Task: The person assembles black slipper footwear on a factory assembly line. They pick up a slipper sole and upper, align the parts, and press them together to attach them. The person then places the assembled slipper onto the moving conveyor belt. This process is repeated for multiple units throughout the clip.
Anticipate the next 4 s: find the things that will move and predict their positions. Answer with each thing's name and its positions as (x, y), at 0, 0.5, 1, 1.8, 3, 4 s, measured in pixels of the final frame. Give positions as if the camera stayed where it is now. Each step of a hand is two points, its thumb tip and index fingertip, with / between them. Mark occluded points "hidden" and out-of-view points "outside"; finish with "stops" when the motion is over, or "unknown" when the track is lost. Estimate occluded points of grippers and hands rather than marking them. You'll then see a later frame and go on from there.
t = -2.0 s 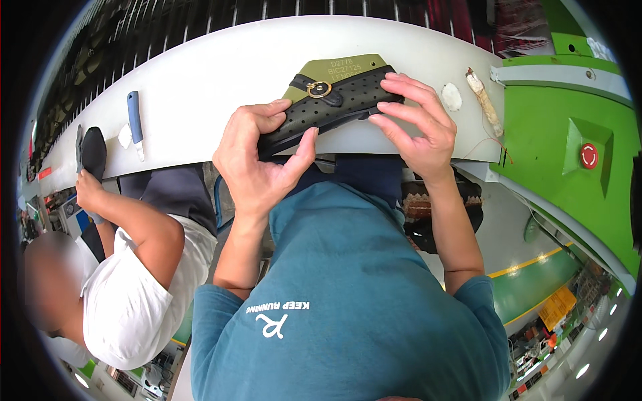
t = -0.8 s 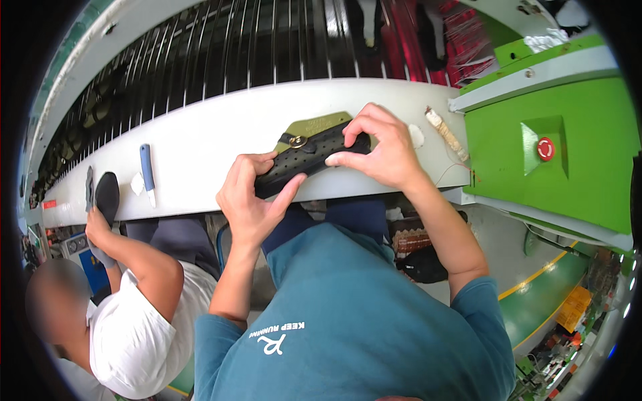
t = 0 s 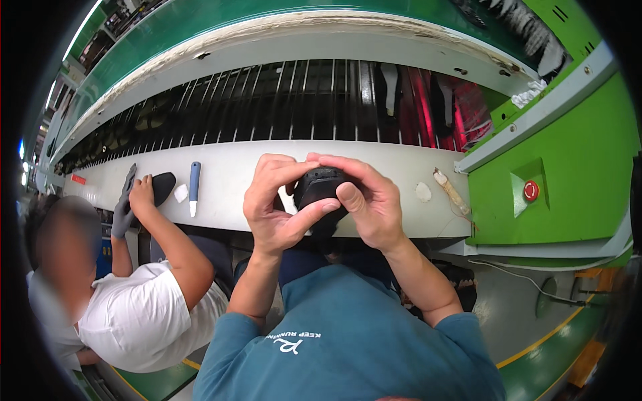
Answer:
black perforated slipper with gold buckle on green last: (323, 195) (321, 202) (319, 186) (366, 178) outside hidden
left hand: (337, 201)/(315, 166) (305, 202)/(336, 156) (267, 152)/(331, 138) (358, 219)/(336, 171) outside (193, 18)/(196, 17)
right hand: (338, 191)/(323, 160) (325, 206)/(326, 177) (334, 160)/(329, 148) (421, 136)/(405, 131) (369, 146)/(376, 124) (494, 23)/(508, 23)

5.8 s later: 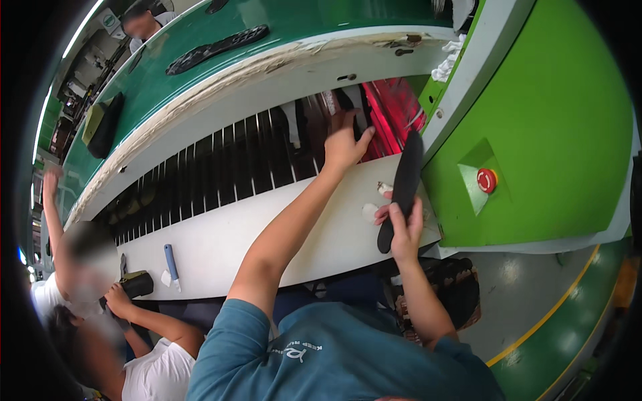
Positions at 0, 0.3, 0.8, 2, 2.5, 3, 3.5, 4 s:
black ribbed rubber sole: (403, 188) (395, 188) (393, 188) (334, 229) (309, 227) (269, 255) (245, 272) (250, 274)
black perforated slipper upper on green last: (348, 108) (358, 108) (295, 188) (203, 297) (196, 291) (191, 292) (188, 293) (193, 277)
left hand: (374, 132)/(359, 111) (366, 125)/(364, 109) (294, 218)/(282, 181) (230, 267)/(216, 246) (229, 260)/(212, 241) (221, 263)/(214, 241) (186, 272)/(207, 238) (193, 256)/(205, 224)
right hand: (389, 206)/(395, 189) (386, 207)/(392, 189) (387, 206)/(391, 190) (335, 230)/(325, 226) (312, 227)/(302, 223) (273, 263)/(263, 250) (247, 275)/(247, 266) (249, 267)/(262, 272)

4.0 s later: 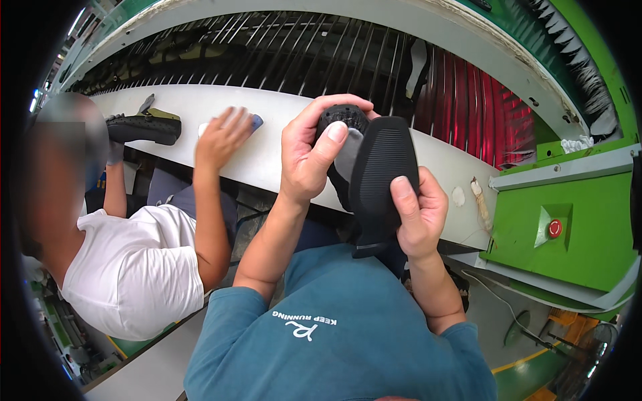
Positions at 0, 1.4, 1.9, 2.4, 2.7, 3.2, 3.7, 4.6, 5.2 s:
black ribbed rubber sole: (382, 186) (361, 188) (363, 189) (363, 192) (362, 194) (361, 209) (355, 200) (383, 143) (387, 147)
black perforated slipper upper on green last: (342, 150) (352, 154) (356, 158) (356, 162) (356, 165) (355, 183) (357, 176) (362, 144) (364, 152)
left hand: (342, 127)/(362, 103) (264, 125)/(374, 117) (279, 126)/(375, 122) (351, 155)/(373, 125) (349, 157)/(376, 127) (356, 166)/(374, 145) (356, 153)/(373, 138) (332, 81)/(383, 97) (360, 97)/(386, 106)
right hand: (395, 179)/(394, 191) (373, 185)/(371, 199) (374, 186)/(372, 202) (373, 192)/(371, 205) (373, 195)/(373, 208) (362, 213)/(363, 214) (361, 206)/(362, 204) (370, 112)/(385, 121) (375, 120)/(388, 125)

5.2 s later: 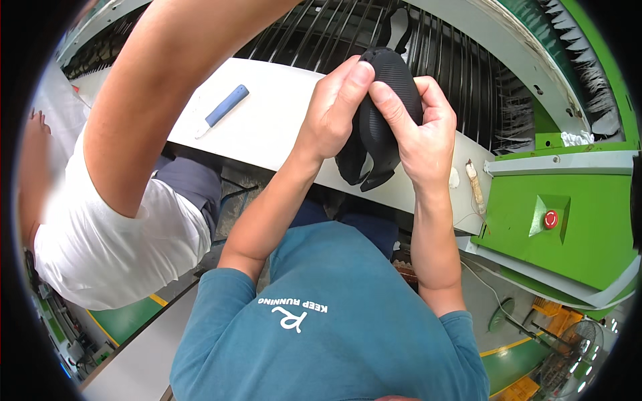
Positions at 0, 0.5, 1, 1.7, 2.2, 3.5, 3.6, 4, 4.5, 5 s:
black ribbed rubber sole: (386, 118) (353, 137) (311, 175) (309, 197) (394, 219) (344, 162) (329, 152) (356, 148) (403, 165) (431, 191)
black perforated slipper upper on green last: (361, 122) (343, 121) (307, 149) (311, 168) (384, 193) (337, 142) (322, 131) (347, 126) (351, 132) (382, 133)
left hand: (360, 61)/(386, 75) (315, 106)/(352, 88) (296, 162)/(304, 121) (299, 183)/(303, 150) (394, 245)/(399, 177) (360, 149)/(356, 108) (326, 118)/(325, 92) (302, 166)/(297, 149) (352, 92)/(330, 67) (408, 128)/(395, 77)
right hand: (375, 88)/(388, 95) (355, 138)/(371, 131) (318, 169)/(334, 164) (318, 187)/(354, 193) (391, 251)/(365, 151) (357, 193)/(379, 155) (349, 199)/(369, 175) (405, 159)/(406, 134) (372, 161)/(407, 135) (402, 174)/(424, 172)

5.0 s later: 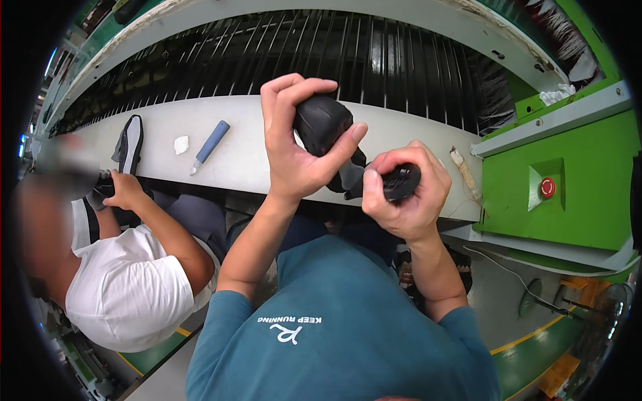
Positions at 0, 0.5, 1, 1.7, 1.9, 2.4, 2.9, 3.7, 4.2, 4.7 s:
black ribbed rubber sole: (393, 184) (346, 145) (329, 132) (328, 133) (328, 132) (331, 131) (330, 136) (329, 215) (325, 225) (319, 225)
black perforated slipper upper on green last: (333, 140) (316, 122) (315, 125) (315, 130) (314, 130) (317, 129) (319, 131) (324, 199) (317, 203) (315, 206)
left hand: (360, 129)/(330, 87) (338, 104)/(314, 73) (240, 96)/(303, 72) (249, 84)/(308, 71) (250, 83)/(307, 71) (328, 92)/(308, 66) (315, 98)/(306, 72) (291, 165)/(307, 119) (313, 197)/(313, 143) (310, 203)/(319, 157)
right hand: (364, 174)/(384, 167) (324, 165)/(361, 121) (307, 137)/(338, 98) (307, 132)/(335, 94) (305, 130)/(335, 92) (311, 132)/(336, 94) (310, 138)/(334, 99) (321, 170)/(328, 153) (324, 192)/(333, 174) (326, 199)/(336, 184)

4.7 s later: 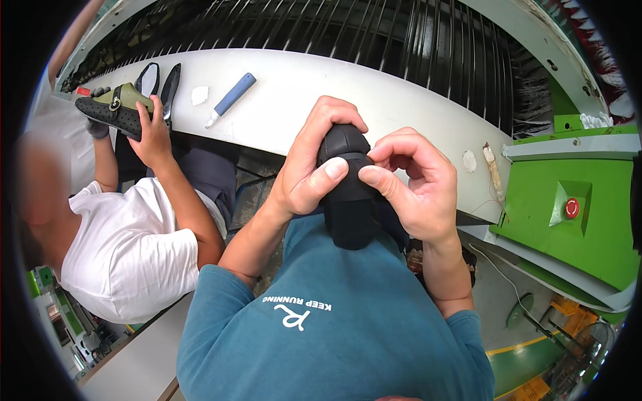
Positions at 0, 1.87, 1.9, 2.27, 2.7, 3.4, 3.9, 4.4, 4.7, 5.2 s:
black ribbed rubber sole: (350, 200) (343, 177) (343, 177) (342, 175) (344, 158) (338, 150) (340, 156) (340, 155) (343, 156) (351, 156)
black perforated slipper upper on green last: (348, 178) (331, 150) (331, 150) (329, 149) (330, 139) (336, 129) (338, 131) (338, 131) (340, 132) (348, 132)
left hand: (346, 174)/(359, 125) (297, 164)/(289, 134) (297, 167)/(289, 136) (305, 165)/(289, 136) (315, 152)/(299, 121) (308, 133)/(298, 108) (336, 146)/(292, 110) stops
right hand: (361, 173)/(375, 158) (333, 176)/(346, 150) (328, 178)/(337, 154) (325, 169)/(336, 160) (327, 154)/(340, 140) (354, 150)/(369, 131) (358, 155)/(369, 143) (357, 152)/(371, 137) (365, 150)/(374, 130) (389, 141)/(387, 125)

